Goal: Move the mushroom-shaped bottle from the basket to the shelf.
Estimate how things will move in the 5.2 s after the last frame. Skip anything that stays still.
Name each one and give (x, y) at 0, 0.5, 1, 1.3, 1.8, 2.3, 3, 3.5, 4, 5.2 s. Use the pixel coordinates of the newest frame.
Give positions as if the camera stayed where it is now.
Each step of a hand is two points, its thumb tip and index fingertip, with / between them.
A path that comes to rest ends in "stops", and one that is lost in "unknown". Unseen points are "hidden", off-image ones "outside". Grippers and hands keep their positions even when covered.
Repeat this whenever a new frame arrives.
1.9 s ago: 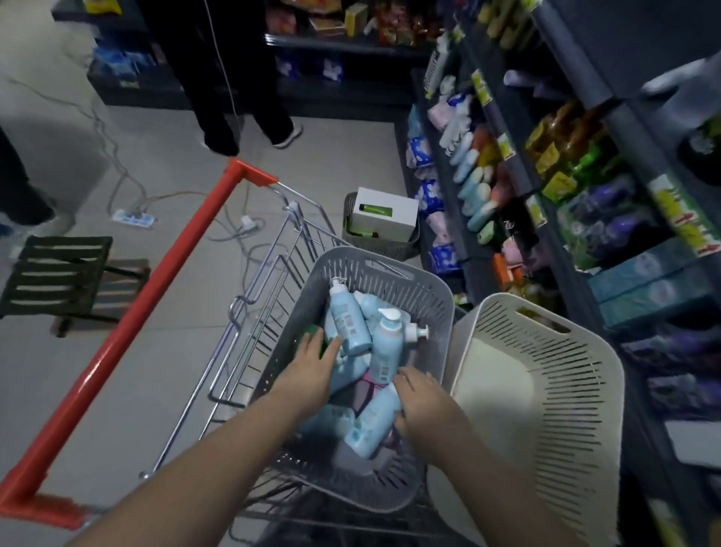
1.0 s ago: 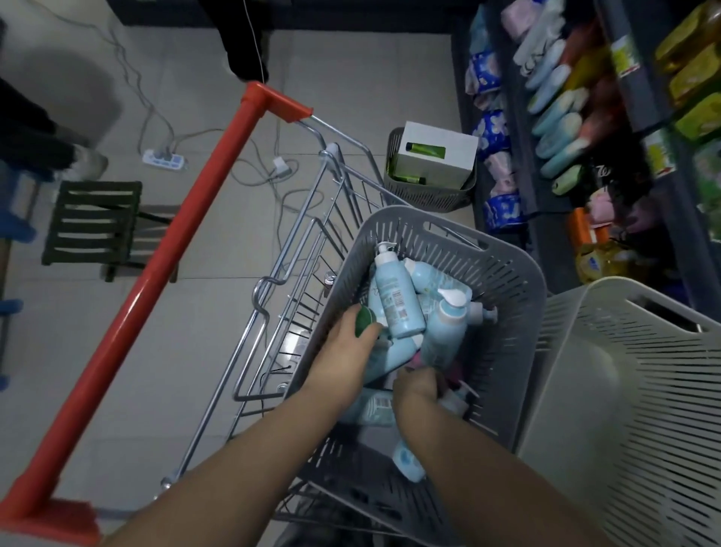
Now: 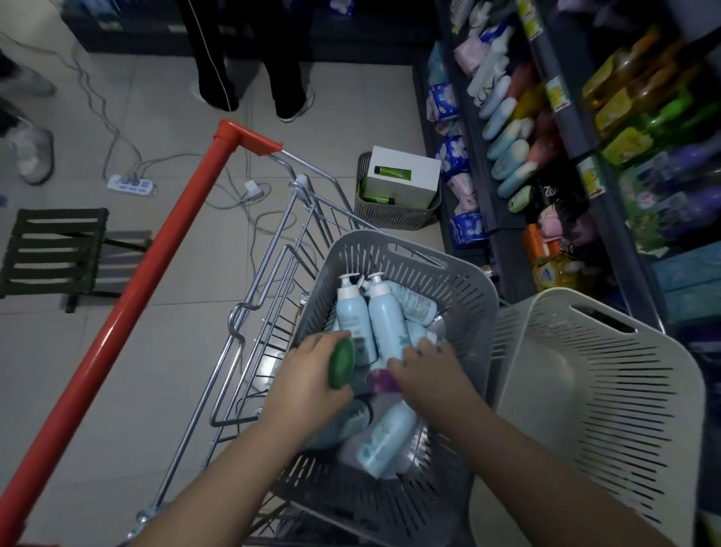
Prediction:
pink mushroom-shaped bottle: (383, 382) (399, 393) (418, 399) (359, 355) (339, 353) (372, 345) (557, 475) outside hidden hidden
green mushroom-shaped bottle: (340, 363) (375, 364) (336, 366) (352, 362) (369, 358) (491, 352) (654, 508) outside hidden hidden
left hand: (349, 387)/(347, 326) (383, 403)/(387, 331) (396, 399)/(421, 355) (365, 365)/(368, 341) (343, 352)/(345, 330) (375, 339)/(364, 307) (544, 386)/(532, 357) outside unknown
right hand: (404, 380)/(398, 366) (419, 401)/(415, 378) (439, 399)/(418, 374) (383, 394)/(393, 386) (367, 375)/(383, 366) (552, 332)/(520, 322) (691, 502)/(682, 441) outside unknown

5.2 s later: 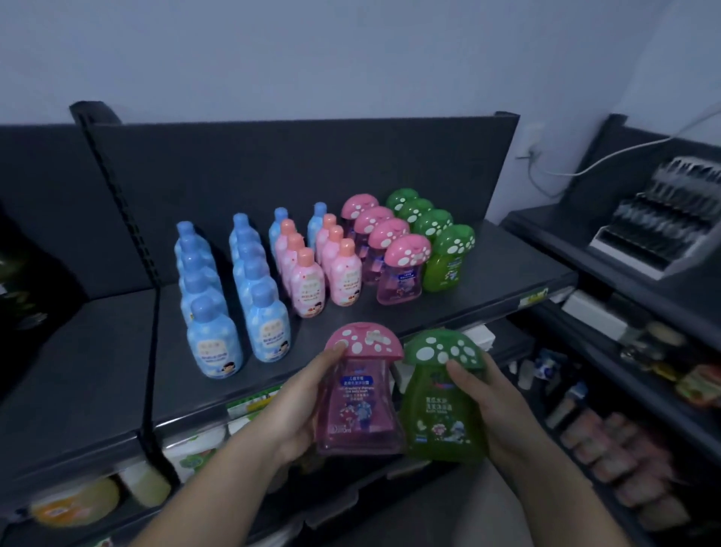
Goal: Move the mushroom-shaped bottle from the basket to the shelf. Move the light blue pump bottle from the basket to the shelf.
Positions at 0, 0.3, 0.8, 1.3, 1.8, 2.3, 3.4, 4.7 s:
pink mushroom-shaped bottle: (360, 390) (390, 330) (439, 265) (440, 275) (435, 276) (438, 277) (438, 280) hidden
green mushroom-shaped bottle: (444, 395) (458, 331) (497, 255) (477, 268) (481, 266) (480, 268) (488, 268) hidden
left hand: (346, 345)/(364, 360) (381, 301)/(387, 298) (444, 257)/(417, 253) (440, 274)/(413, 263) (425, 280)/(408, 254) (428, 278)/(408, 257) (406, 288)/(376, 250) unknown
right hand: (448, 367)/(446, 344) (463, 313)/(465, 292) (511, 259)/(496, 235) (488, 270)/(474, 247) (487, 264)/(483, 237) (490, 262)/(480, 239) (483, 248)/(466, 231) unknown

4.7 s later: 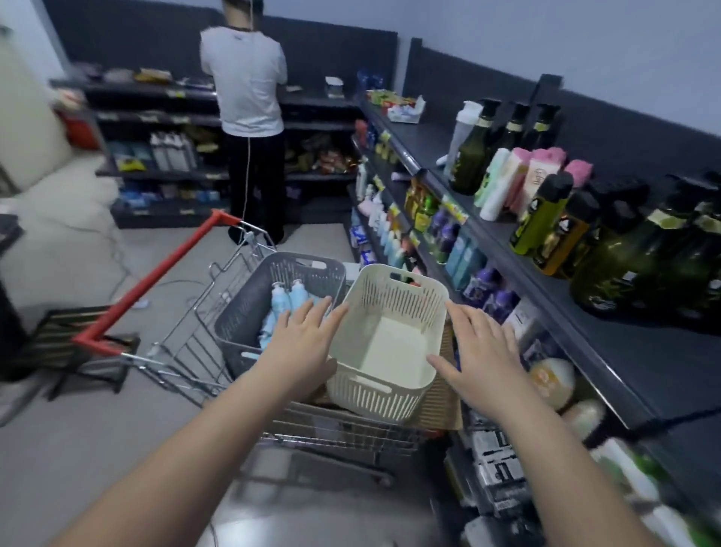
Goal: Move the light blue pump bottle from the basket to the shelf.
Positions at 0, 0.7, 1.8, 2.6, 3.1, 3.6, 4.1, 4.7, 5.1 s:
light blue pump bottle: (279, 303) (279, 303) (280, 296) (284, 302) (283, 301) (309, 259) (392, 250) (599, 373) outside
light blue pump bottle: (299, 297) (299, 297) (296, 296) (295, 295) (297, 292) (320, 262) (417, 257) (651, 421) outside
left hand: (341, 353)/(345, 297) (287, 308)/(282, 264) (282, 308)/(283, 281) (288, 289)/(283, 285) (282, 292)/(286, 284) (314, 246)/(316, 236) (410, 245)/(404, 224) (654, 363)/(687, 349) outside
right hand: (429, 346)/(451, 292) (346, 291)/(350, 255) (297, 303)/(304, 285) (289, 295)/(296, 292) (302, 289)/(303, 282) (326, 257)/(331, 245) (424, 245)/(439, 233) (691, 397)/(718, 376) outside

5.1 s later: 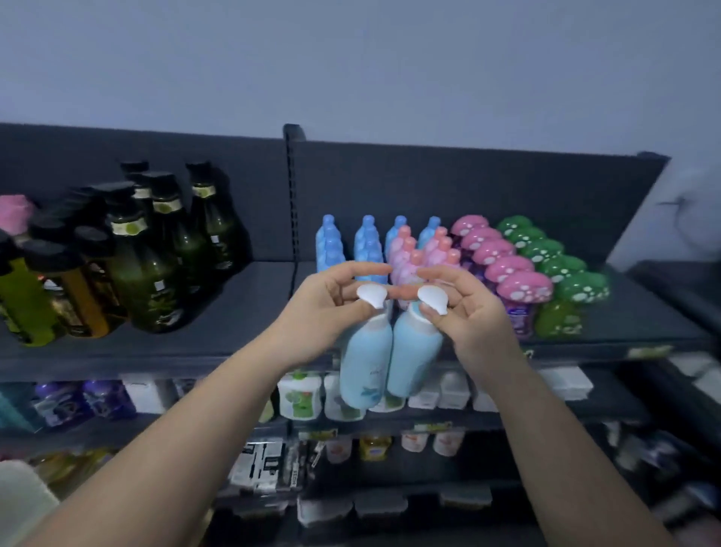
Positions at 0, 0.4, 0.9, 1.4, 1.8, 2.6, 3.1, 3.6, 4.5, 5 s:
light blue pump bottle: (366, 352) (435, 313) (503, 317) (596, 322) (644, 336) (635, 297) (632, 296) (621, 299) (571, 254) (557, 249)
light blue pump bottle: (415, 345) (481, 305) (557, 310) (695, 315) outside (715, 287) (711, 279) outside (642, 240) (632, 236)
left hand: (377, 305)/(390, 275) (455, 267)/(464, 251) (524, 275)/(544, 257) (639, 278)/(656, 258) (699, 292)/(713, 274) (678, 267)/(697, 253) (668, 264)/(681, 255) (668, 283)/(662, 249) (594, 238)/(599, 218) (579, 235)/(579, 213)
right hand: (419, 306)/(417, 276) (484, 273)/(493, 246) (565, 277)/(575, 249) (683, 280)/(693, 253) outside (703, 263)/(708, 243) (685, 266)/(686, 252) (693, 286)/(681, 252) (617, 242)/(618, 221) (608, 237)/(608, 215)

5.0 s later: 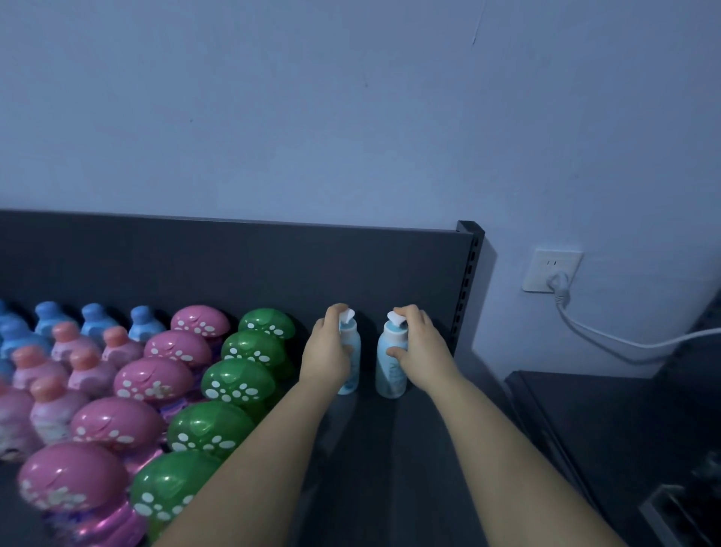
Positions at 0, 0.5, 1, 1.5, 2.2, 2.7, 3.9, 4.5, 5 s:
light blue pump bottle: (392, 358) (392, 354) (391, 353) (392, 353) (400, 340) stops
left hand: (342, 344)/(346, 309) (339, 339)/(345, 307) (338, 341)/(349, 305) (345, 339)/(327, 282) (156, 367)/(155, 312) outside unknown
right hand: (391, 348)/(395, 313) (393, 345)/(395, 309) (391, 344)/(394, 308) (386, 341)/(397, 299) (213, 355)/(240, 307) outside unknown

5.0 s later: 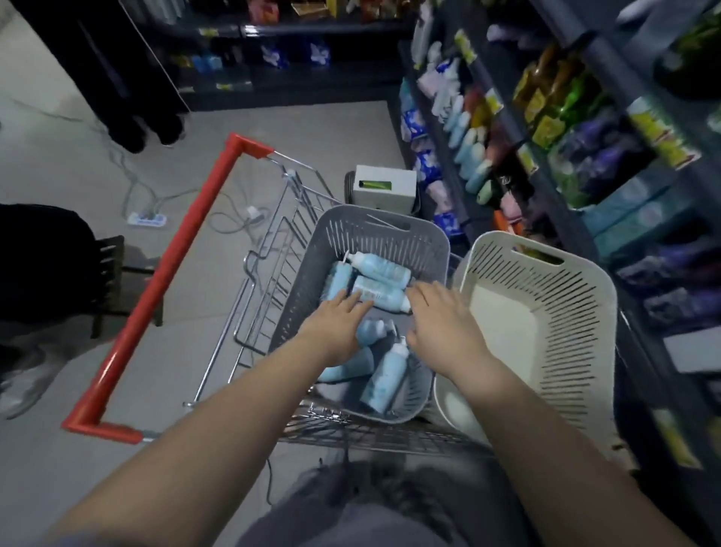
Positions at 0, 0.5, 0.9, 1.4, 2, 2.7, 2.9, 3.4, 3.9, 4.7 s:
light blue pump bottle: (367, 333) (344, 334) (347, 336) (369, 325) (371, 323) (395, 290) (452, 292) outside hidden hidden
light blue pump bottle: (386, 378) (380, 383) (381, 387) (389, 324) (393, 323) (435, 302) (502, 311) outside hidden hidden
left hand: (358, 337)/(369, 294) (384, 335)/(388, 313) (385, 331)/(385, 320) (376, 331)/(380, 316) (379, 313)/(374, 311) (415, 276)/(418, 274) (476, 266)/(482, 266) outside unknown
right hand: (408, 325)/(409, 287) (392, 339)/(402, 328) (392, 344)/(408, 331) (396, 323)/(393, 311) (392, 317)/(394, 318) (447, 280)/(439, 285) (521, 284)/(510, 284) outside unknown

